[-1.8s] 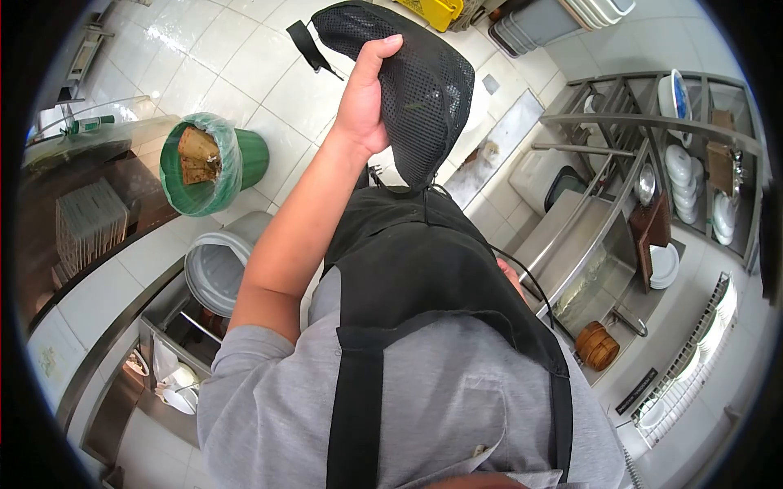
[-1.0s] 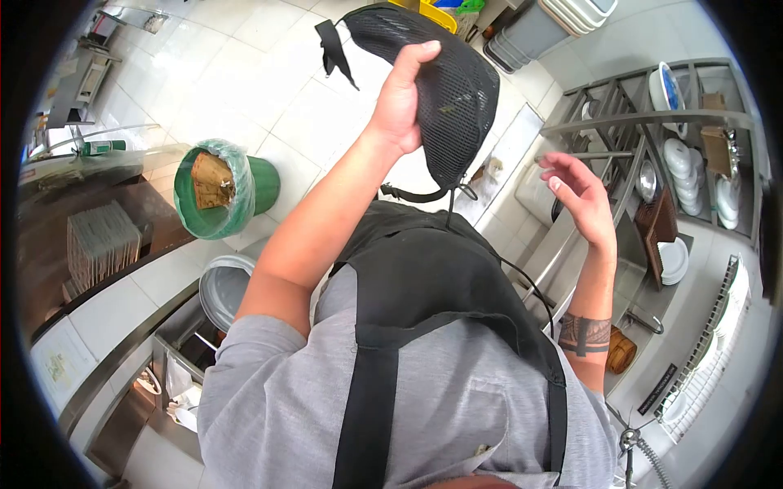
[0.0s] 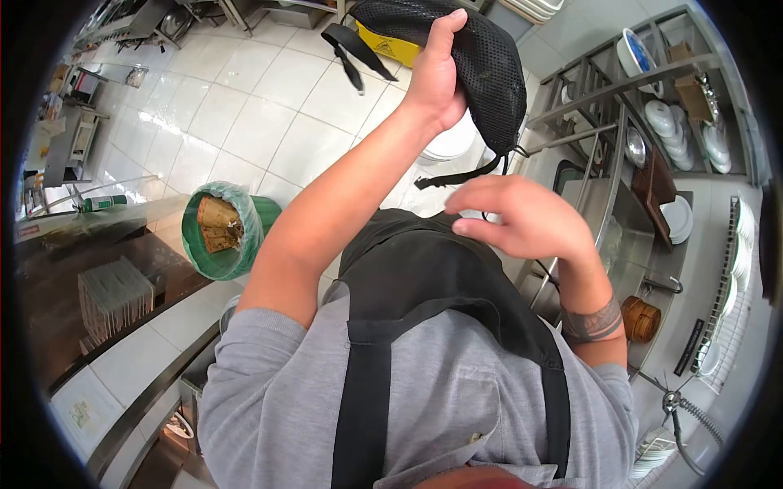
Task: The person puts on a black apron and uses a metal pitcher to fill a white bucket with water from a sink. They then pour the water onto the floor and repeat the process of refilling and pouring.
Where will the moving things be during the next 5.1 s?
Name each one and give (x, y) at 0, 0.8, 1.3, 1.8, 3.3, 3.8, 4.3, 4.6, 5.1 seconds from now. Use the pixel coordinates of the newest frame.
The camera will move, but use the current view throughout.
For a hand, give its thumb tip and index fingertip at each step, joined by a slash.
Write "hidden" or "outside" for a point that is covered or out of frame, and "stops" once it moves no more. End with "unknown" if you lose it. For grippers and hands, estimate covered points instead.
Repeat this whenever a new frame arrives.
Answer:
black mesh waist bag: (487, 66) (552, 130) (567, 149) (602, 236) (506, 253) (501, 247) (271, 259) (311, 248) (327, 237)
left hand: (459, 12)/(497, 27) (556, 113)/(562, 106) (554, 142)/(556, 129) (315, 286)/(315, 285) (316, 285)/(321, 288) (252, 259)/(258, 261) (229, 180)/(251, 183) (305, 174)/(312, 187) (332, 168)/(335, 180)
right hand: (475, 225)/(465, 209) (482, 109)/(468, 89) (515, 72)/(497, 65) (585, 172)/(564, 160) (527, 257)/(510, 265) (517, 247)/(503, 256) (548, 206)/(537, 220) (563, 184)/(554, 196) (500, 173)/(504, 189)

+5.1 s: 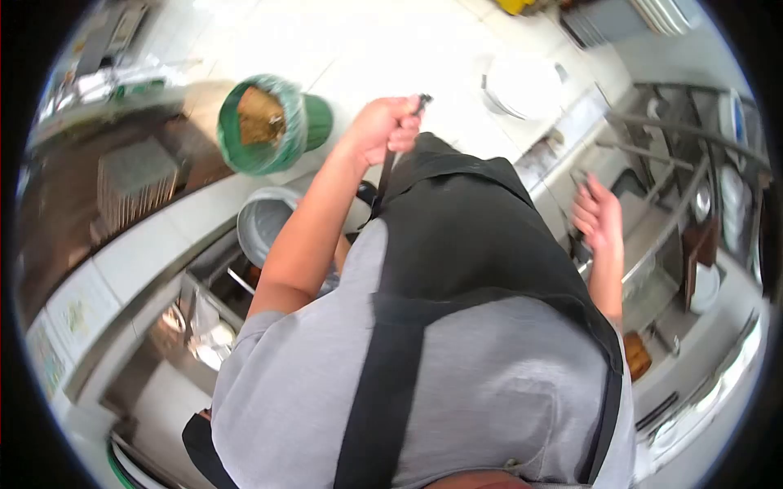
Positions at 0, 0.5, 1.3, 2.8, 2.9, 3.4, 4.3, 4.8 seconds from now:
black mesh waist bag: (387, 174) (509, 190) (566, 238) hidden hidden hidden hidden hidden
metal pitcher with handle: hidden hidden hidden (601, 277) (609, 279) (637, 280) (660, 283) (720, 269)
left hand: (416, 98)/(416, 114) (509, 172)/(492, 183) (589, 219)/(563, 211) (525, 181)/(510, 180) (528, 180)/(514, 180) (496, 184)/(485, 188) (473, 191)/(460, 193) (469, 168)/(459, 170)
right hand: (590, 174)/(589, 193) (525, 178)/(531, 205) (585, 224)/(572, 235) (604, 287)/(604, 289) (607, 287)/(606, 291) (624, 299)/(624, 300) (653, 288)/(652, 293) (709, 285)/(708, 291)

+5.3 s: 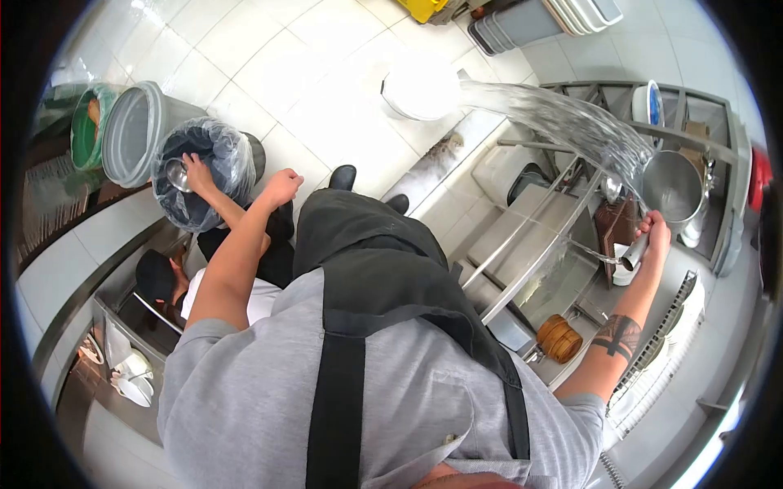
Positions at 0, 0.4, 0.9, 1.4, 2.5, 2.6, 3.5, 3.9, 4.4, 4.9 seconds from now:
metal pitcher with handle: (668, 187) (726, 184) (609, 270) (542, 272) (683, 217) (688, 208) (547, 295) (545, 281) (629, 275) (651, 192)
left hand: (302, 175)/(298, 181) (306, 189)/(302, 192) (308, 250)/(305, 255) (325, 274)/(317, 276) (294, 214)/(293, 222) (295, 215)/(293, 221) (340, 228)/(332, 225) (378, 225)/(371, 219) (348, 200)/(345, 203) (282, 208)/(282, 216)
right hand: (651, 207)/(650, 213) (715, 200)/(724, 206) (588, 286)/(594, 288) (534, 273)/(535, 279) (666, 233)/(665, 241) (666, 224)/(664, 231) (532, 297)/(530, 302) (537, 281)/(537, 286) (614, 284)/(612, 290) (629, 207)/(627, 211)

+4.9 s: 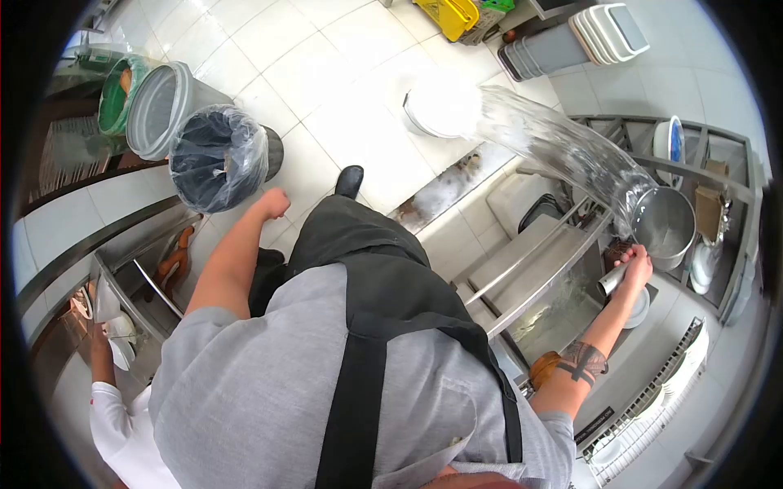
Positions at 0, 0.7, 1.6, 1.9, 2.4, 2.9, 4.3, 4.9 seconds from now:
metal pitcher with handle: (662, 226) (585, 278) hidden hidden hidden hidden hidden hidden
white plastic bucket: (442, 104) (442, 104) (442, 104) (445, 103) (441, 78) (417, 62) outside outside
left hand: (285, 202)/(284, 210) (270, 156)/(271, 158) (253, 135)/(255, 137) (256, 96)/(258, 101) (223, 91)/(227, 95) (183, 65)/(186, 70) (104, 62)/(109, 63) unknown
right hand: (637, 241)/(634, 245) (582, 282)/(580, 282) (404, 110)/(403, 113) (418, 109)/(414, 109) (434, 63)/(435, 68) (415, 42)/(416, 44) outside outside

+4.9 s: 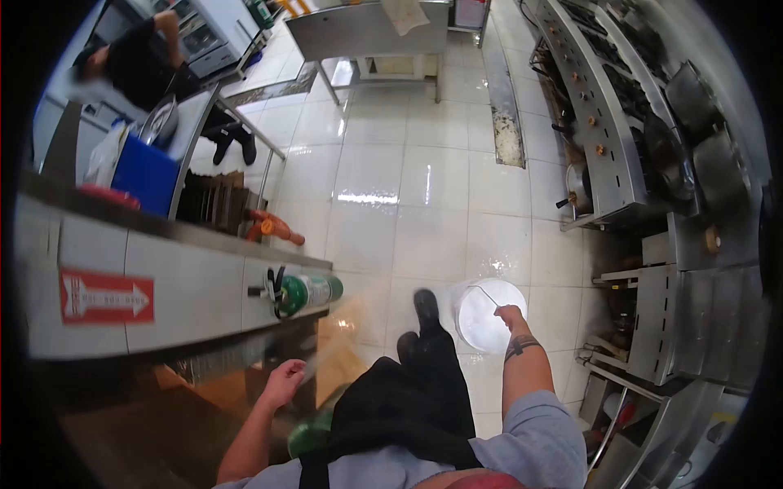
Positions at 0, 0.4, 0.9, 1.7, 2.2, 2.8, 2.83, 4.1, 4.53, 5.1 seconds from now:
white plastic bucket: (491, 315) (484, 282) (473, 238) (408, 175) (385, 147) (313, 97) (309, 95) (257, 49) (276, 29) (282, 21)
left hand: (303, 373)/(305, 366) (293, 347)/(296, 345) (283, 318)/(286, 322) (251, 128)/(250, 127) (223, 69)/(218, 78) (219, 67)/(217, 74) (218, 68)/(217, 74) (209, 83)/(209, 85) (206, 72)/(206, 75) (208, 31)/(207, 34)
right hand: (493, 310)/(497, 311) (491, 266)/(496, 269) (465, 228)/(469, 231) (395, 153)/(398, 153) (372, 129)/(373, 134) (294, 83)/(301, 86) (290, 81)/(297, 85) (247, 40)/(250, 41) (270, 16)/(270, 15) (283, 4)/(283, 4)

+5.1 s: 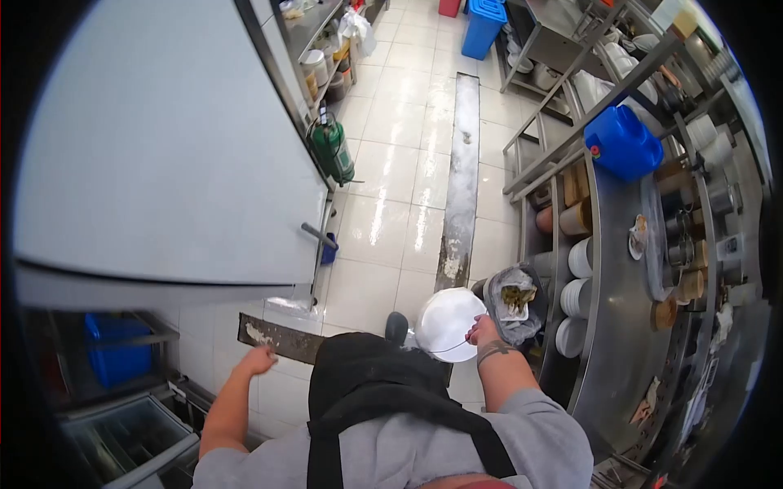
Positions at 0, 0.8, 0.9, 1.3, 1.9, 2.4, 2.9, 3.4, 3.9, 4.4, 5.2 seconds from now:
white plastic bucket: (451, 325) (456, 193) (460, 175) (464, 108) (462, 49) (458, 30) stops
blue lidded bin: (482, 29) (482, 29) (482, 29) (482, 29) (482, 29) (482, 29) (482, 29) (481, 30) (437, 27) (417, 18) (421, 10)
left hand: (276, 358)/(272, 353) (372, 72)/(370, 75) (365, 63)/(363, 66) (354, 65)/(354, 72) outside (372, 4)/(367, 7) (465, 2)/(464, 8) outside/(463, 7) outside/(427, 2) outside outside
right hand: (476, 315)/(477, 317) (479, 195)/(480, 196) (481, 178)/(482, 178) (484, 109)/(486, 109) (474, 49)/(476, 47) (465, 32)/(466, 31) (455, 28)/(455, 30) (455, 27)/(456, 30) (453, 25)/(454, 28) (451, 25)/(450, 27) (454, 28)/(456, 32)

